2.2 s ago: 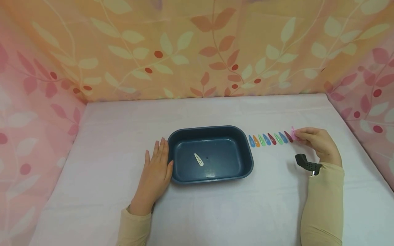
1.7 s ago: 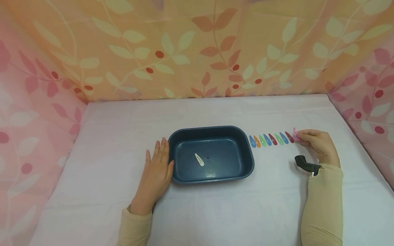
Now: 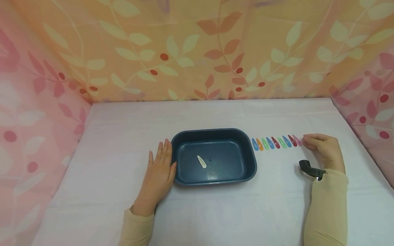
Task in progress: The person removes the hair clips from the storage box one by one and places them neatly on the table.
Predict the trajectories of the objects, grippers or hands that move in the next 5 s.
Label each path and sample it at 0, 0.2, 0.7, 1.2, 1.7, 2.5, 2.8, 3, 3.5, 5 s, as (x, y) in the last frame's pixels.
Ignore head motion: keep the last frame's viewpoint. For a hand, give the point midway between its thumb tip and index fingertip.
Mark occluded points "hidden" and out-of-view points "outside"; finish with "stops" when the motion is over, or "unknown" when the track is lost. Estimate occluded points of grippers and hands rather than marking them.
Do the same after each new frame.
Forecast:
right hand: (303, 137) (303, 135) (293, 131) (276, 131) (260, 136) (231, 148) (219, 151) (212, 153) (205, 155) (203, 161)

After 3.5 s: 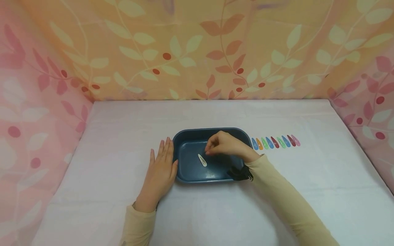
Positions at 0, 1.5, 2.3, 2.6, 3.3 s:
white hair clip: (202, 160) (204, 158) (205, 151) (212, 145) (226, 140)
right hand: (206, 154) (204, 160) (206, 152) (212, 147) (225, 141)

